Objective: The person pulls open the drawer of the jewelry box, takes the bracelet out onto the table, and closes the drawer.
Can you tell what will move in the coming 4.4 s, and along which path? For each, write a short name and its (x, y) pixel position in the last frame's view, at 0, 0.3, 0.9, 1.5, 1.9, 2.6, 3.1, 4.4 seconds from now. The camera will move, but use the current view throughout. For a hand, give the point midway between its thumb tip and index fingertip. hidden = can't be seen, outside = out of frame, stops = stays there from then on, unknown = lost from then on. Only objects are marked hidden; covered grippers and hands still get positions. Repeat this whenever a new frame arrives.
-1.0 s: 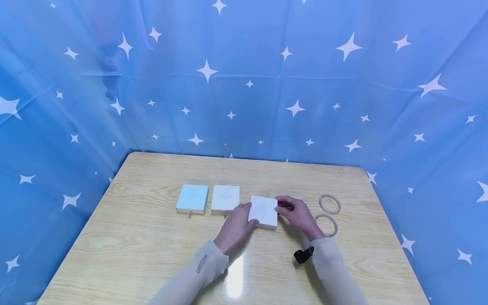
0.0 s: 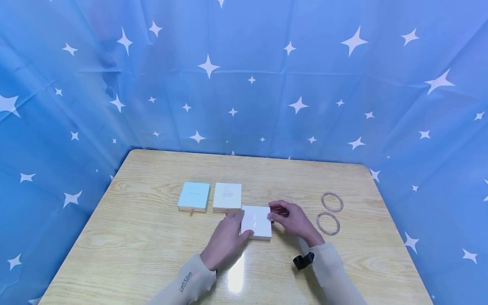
left hand: (256, 224) (263, 221) (270, 223) stops
right hand: (275, 211) (278, 212) (279, 222) (278, 224) (279, 224) (284, 224) (289, 225) (300, 226)

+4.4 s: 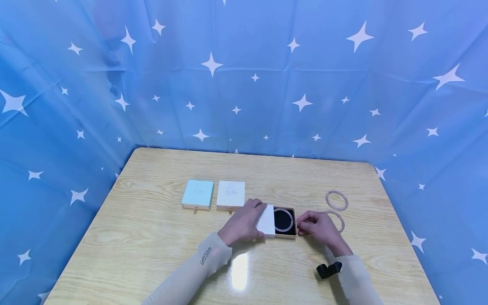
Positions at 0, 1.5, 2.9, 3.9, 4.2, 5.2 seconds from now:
right hand: (304, 225) (307, 224) (286, 221) (282, 219) stops

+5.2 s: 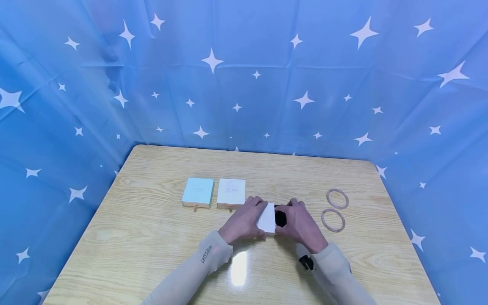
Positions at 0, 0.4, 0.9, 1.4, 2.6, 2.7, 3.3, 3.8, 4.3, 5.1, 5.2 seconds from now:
pale purple bangle bracelet: (285, 218) (286, 217) (292, 211) (301, 197) (312, 201) stops
right hand: (282, 219) (283, 221) (291, 212) (300, 198) (311, 201) (311, 201) (311, 200) (309, 195) (308, 191) (306, 215) (305, 217)

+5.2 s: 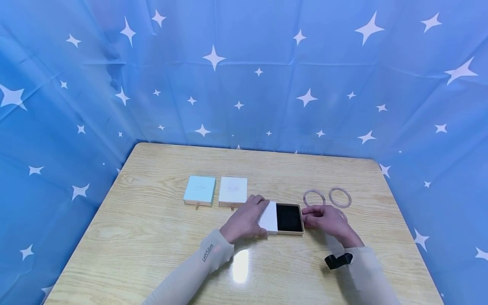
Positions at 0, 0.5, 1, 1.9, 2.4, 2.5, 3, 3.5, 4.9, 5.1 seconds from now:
black-lined jewelry box drawer: (289, 219) (289, 219) (288, 219) (283, 218) (279, 218) (278, 218) hidden hidden hidden hidden
left hand: (274, 218) (274, 218) (275, 217) (275, 217) (274, 217) (274, 217) (275, 217) (275, 217) (257, 224) (258, 223)
right hand: (307, 216) (309, 216) (308, 221) (298, 219) (290, 218) (288, 219) (284, 218) (285, 213) (279, 208) (281, 209)

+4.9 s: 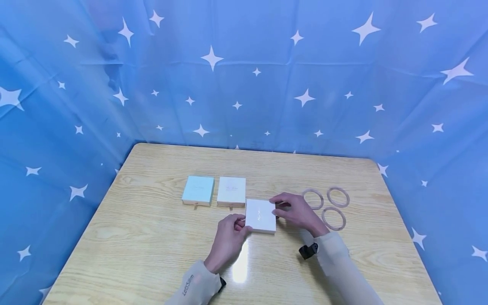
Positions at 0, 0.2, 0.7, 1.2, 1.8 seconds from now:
white jewelry box: (261, 216) (262, 215) (268, 214) (274, 210) (273, 198)
left hand: (256, 224) (256, 223) (259, 216) (267, 212) (272, 196)
right hand: (277, 208) (279, 208) (288, 210) (292, 211) (292, 206)

